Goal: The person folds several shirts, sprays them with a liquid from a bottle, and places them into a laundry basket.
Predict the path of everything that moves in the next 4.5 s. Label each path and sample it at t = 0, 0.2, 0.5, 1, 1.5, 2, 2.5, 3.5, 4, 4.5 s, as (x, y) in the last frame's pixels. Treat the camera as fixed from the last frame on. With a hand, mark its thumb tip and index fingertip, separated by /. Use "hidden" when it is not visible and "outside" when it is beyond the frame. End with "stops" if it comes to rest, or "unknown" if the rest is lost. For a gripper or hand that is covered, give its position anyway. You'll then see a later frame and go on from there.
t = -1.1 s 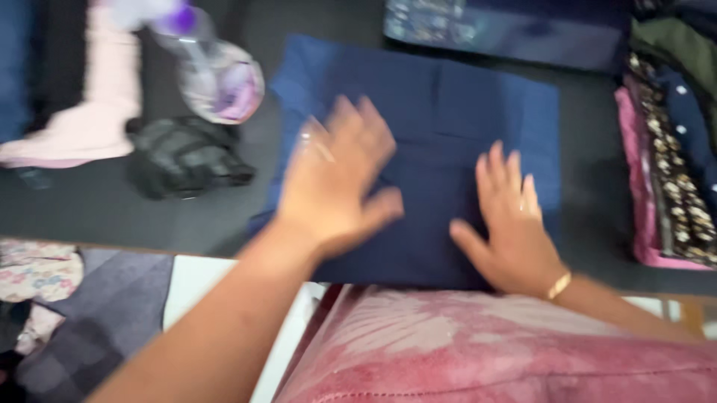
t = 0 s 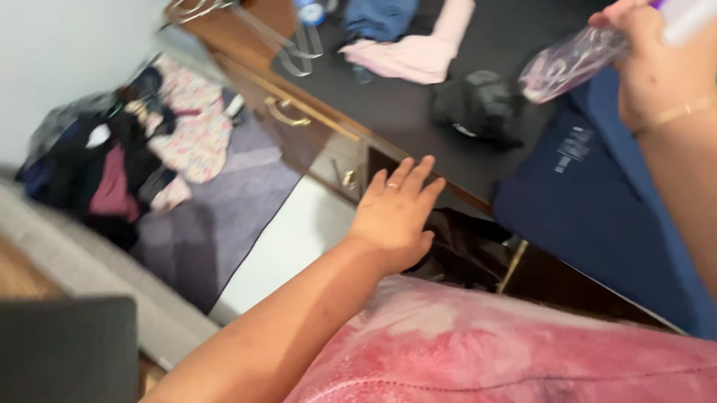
folded navy blue shirt: (616, 207) (616, 207) (616, 207) (616, 207) (616, 207) (616, 207) (616, 207) (616, 207) (644, 200) (645, 214)
clear spray bottle with purple nozzle: (605, 47) (712, 170) outside outside outside outside outside (650, 125) (554, 20) (554, 20)
left hand: (430, 238)/(439, 181) (488, 228)/(489, 176) (587, 229)/(590, 191) (535, 236)/(540, 192) (565, 302)/(546, 257) (559, 285)/(521, 265) (532, 251)/(505, 246) (522, 226)/(520, 237) (534, 225)/(526, 227) (508, 228)/(505, 228)
right hand: (623, 23)/(619, 24) outside outside outside outside outside outside unknown

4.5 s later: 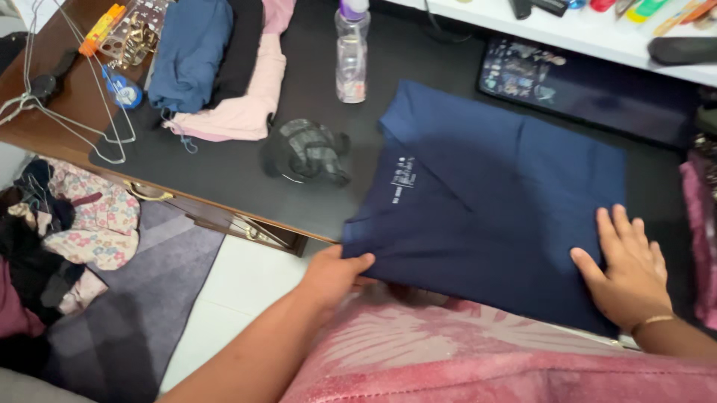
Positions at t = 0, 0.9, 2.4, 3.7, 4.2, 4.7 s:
folded navy blue shirt: (499, 207) (481, 232) outside outside outside outside
left hand: (370, 257)/(374, 255) (419, 284)/(431, 269) outside outside outside outside
right hand: (570, 252)/(602, 209) (616, 285)/(577, 272) outside outside outside outside

